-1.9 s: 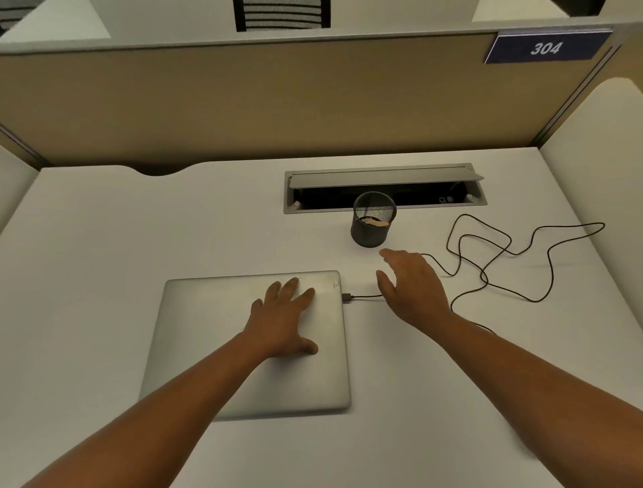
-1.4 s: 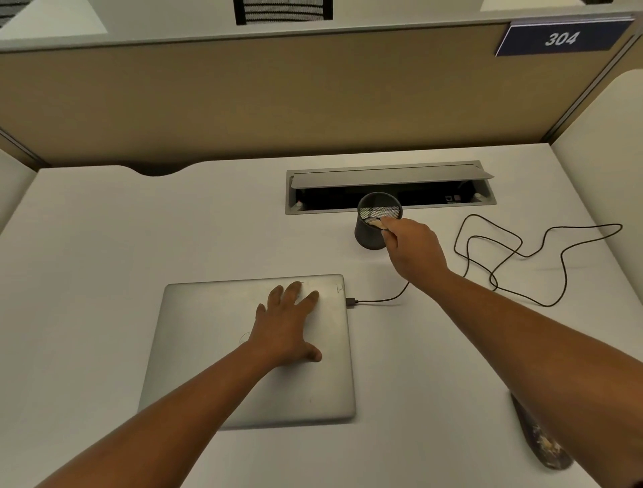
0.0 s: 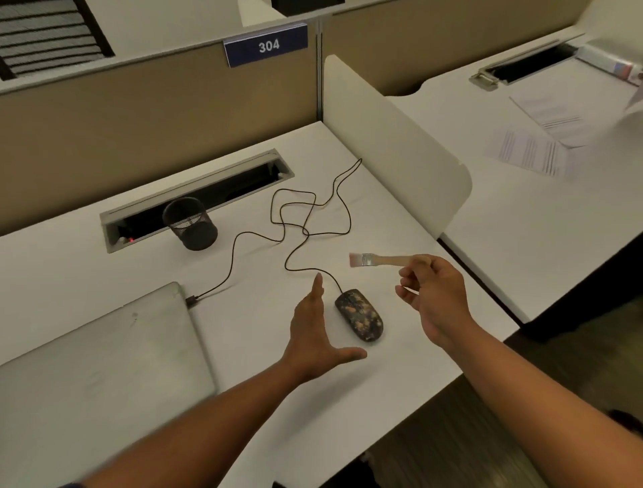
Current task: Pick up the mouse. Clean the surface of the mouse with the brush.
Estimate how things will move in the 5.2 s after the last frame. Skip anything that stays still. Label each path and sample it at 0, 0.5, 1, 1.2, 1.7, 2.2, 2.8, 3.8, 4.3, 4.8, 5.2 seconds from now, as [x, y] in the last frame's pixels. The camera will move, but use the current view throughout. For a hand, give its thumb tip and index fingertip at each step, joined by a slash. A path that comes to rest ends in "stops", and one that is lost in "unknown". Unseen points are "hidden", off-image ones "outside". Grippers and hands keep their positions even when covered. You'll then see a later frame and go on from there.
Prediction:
small wooden-handled brush: [390, 261] [414, 277] [433, 298] [462, 343] outside outside outside outside outside outside outside
black wired mouse: [359, 315] [362, 313] [367, 331] [371, 359] [438, 445] outside [510, 480] outside outside outside outside
left hand: [368, 353]/[317, 273] [386, 343]/[333, 274] [382, 365]/[345, 283] [382, 401]/[356, 300] outside/[437, 375] outside/[526, 425] outside/[511, 411] outside/[557, 444] outside/[563, 450] outside outside/[542, 448]
right hand: [414, 262]/[407, 263] [438, 277]/[430, 276] [453, 301]/[446, 295] [483, 345]/[479, 341] outside outside outside outside outside outside outside

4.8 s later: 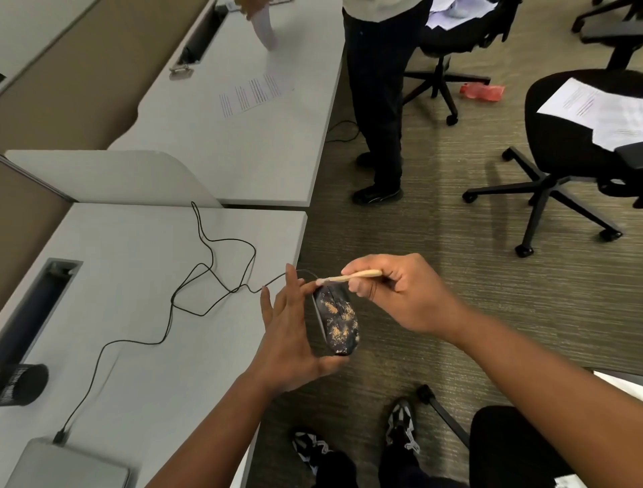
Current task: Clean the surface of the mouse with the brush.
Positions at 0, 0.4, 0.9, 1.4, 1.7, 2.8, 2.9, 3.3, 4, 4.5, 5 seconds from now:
small wooden-handled brush: [349, 277] [346, 303] [349, 274] [361, 295] [355, 278] [388, 294] [389, 288] [355, 298] [378, 309] [363, 314] [371, 324]
black wired mouse: [337, 317] [338, 314] [335, 311] [329, 309] [331, 309] [328, 302] [327, 302] [334, 308] [327, 303] [330, 304] [329, 308]
left hand: [353, 360]/[320, 271] [350, 349]/[312, 271] [347, 342]/[301, 266] [344, 344]/[297, 267] [347, 345]/[299, 266] [347, 336]/[295, 254] [347, 334]/[287, 251] [350, 341]/[289, 253] [345, 338]/[284, 251] [348, 339]/[289, 249] [345, 344]/[290, 255]
right hand: [352, 282]/[343, 273] [358, 306]/[337, 300] [344, 279]/[342, 279] [365, 297]/[356, 302] [361, 283]/[349, 277] [393, 305]/[378, 296] [387, 302]/[380, 294] [353, 302]/[352, 305] [380, 314]/[372, 315] [365, 322]/[357, 319] [378, 328]/[362, 328]

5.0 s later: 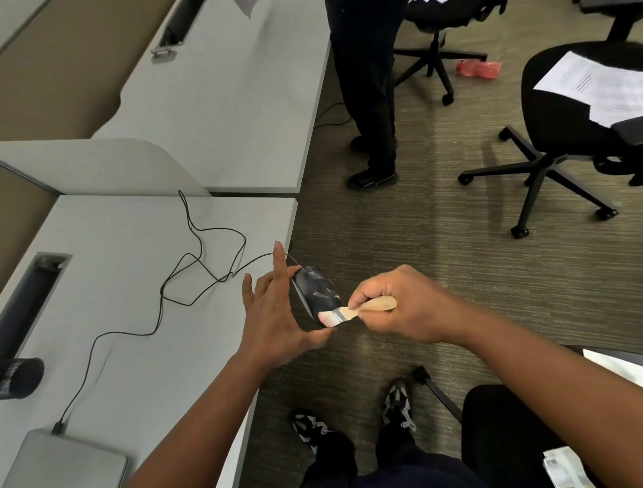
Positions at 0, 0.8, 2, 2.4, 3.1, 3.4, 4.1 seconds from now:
small wooden-handled brush: [358, 310] [370, 305] [374, 281] [376, 280] [371, 269] [378, 272] [357, 281]
left hand: [334, 331]/[276, 242] [341, 335]/[290, 249] [340, 339]/[301, 254] [336, 341]/[289, 257] [341, 341]/[296, 250] [340, 339]/[292, 246] [344, 342]/[303, 249]
right hand: [365, 314]/[349, 315] [378, 307]/[360, 311] [374, 280]/[372, 277] [376, 290]/[370, 283] [368, 274]/[366, 269] [377, 275]/[372, 273] [361, 279]/[357, 278]

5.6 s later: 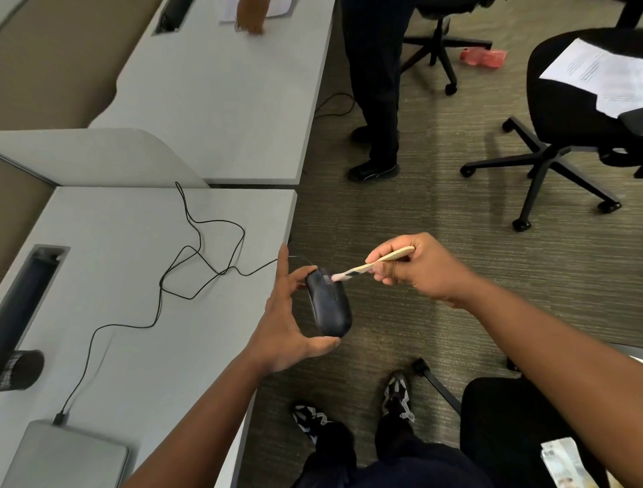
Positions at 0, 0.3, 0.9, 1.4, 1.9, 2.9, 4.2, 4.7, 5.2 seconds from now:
small wooden-handled brush: [373, 265] [377, 258] [377, 271] [370, 266] [366, 260] [355, 270] [354, 274] [347, 279] [350, 278]
black wired mouse: [329, 303] [327, 301] [327, 299] [327, 299] [334, 304] [337, 315] [336, 320] [339, 323] [337, 326]
left hand: [345, 345]/[309, 255] [342, 345]/[308, 255] [340, 343]/[286, 247] [340, 341]/[289, 246] [345, 349]/[323, 261] [347, 362]/[306, 254] [347, 361]/[288, 256] [350, 365]/[289, 259] [349, 368]/[294, 262]
right hand: [374, 271]/[370, 265] [377, 252]/[371, 256] [379, 272]/[371, 271] [372, 277]/[366, 268] [362, 248]/[360, 256] [340, 257]/[347, 267] [349, 280]/[345, 282] [347, 282]/[344, 288] [352, 281]/[348, 287]

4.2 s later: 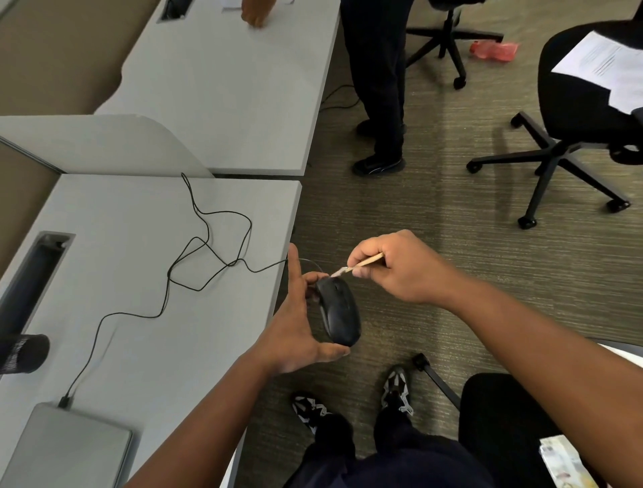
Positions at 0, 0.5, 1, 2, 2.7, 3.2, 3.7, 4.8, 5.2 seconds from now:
small wooden-handled brush: [358, 265] [351, 269] [354, 269] [362, 264] [365, 269] [362, 266] [360, 261] [365, 284] [373, 281]
black wired mouse: [339, 311] [342, 314] [340, 317] [340, 315] [339, 317] [340, 318] [337, 318] [334, 316] [326, 307]
left hand: [349, 352]/[292, 246] [352, 355]/[293, 249] [351, 358]/[298, 251] [350, 358]/[304, 252] [348, 362]/[300, 255] [348, 364]/[301, 255] [346, 363]/[296, 254] stops
right hand: [353, 271]/[349, 273] [350, 272]/[347, 278] [356, 272]/[351, 277] [364, 272]/[358, 272] [362, 276]/[357, 279] [362, 275]/[356, 276] [359, 272]/[352, 267] [366, 289]/[354, 285] [375, 277]/[362, 281]

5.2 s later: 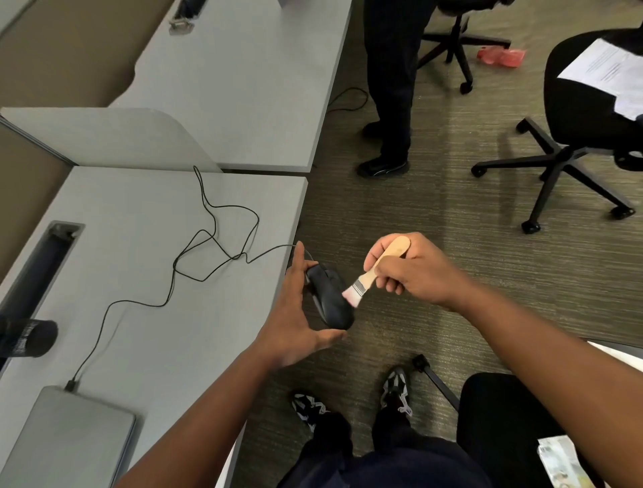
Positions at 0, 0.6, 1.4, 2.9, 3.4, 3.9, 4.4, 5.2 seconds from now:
small wooden-handled brush: [376, 272] [364, 265] [369, 270] [370, 258] [376, 253] [361, 236] [358, 223] [367, 249]
black wired mouse: [330, 297] [330, 287] [325, 285] [327, 281] [323, 282] [322, 276] [322, 272] [316, 269]
left hand: [347, 337]/[301, 242] [343, 329]/[289, 238] [337, 328]/[287, 237] [343, 322]/[308, 245] [336, 326]/[309, 254] [341, 318]/[298, 233] [337, 314]/[287, 229] [334, 311]/[277, 229]
right hand: [378, 268]/[366, 271] [364, 267]/[353, 269] [372, 271]/[360, 273] [366, 251]/[353, 250] [374, 233]/[358, 248] [363, 243]/[354, 238] [361, 231]/[349, 223] [366, 252]/[354, 247]

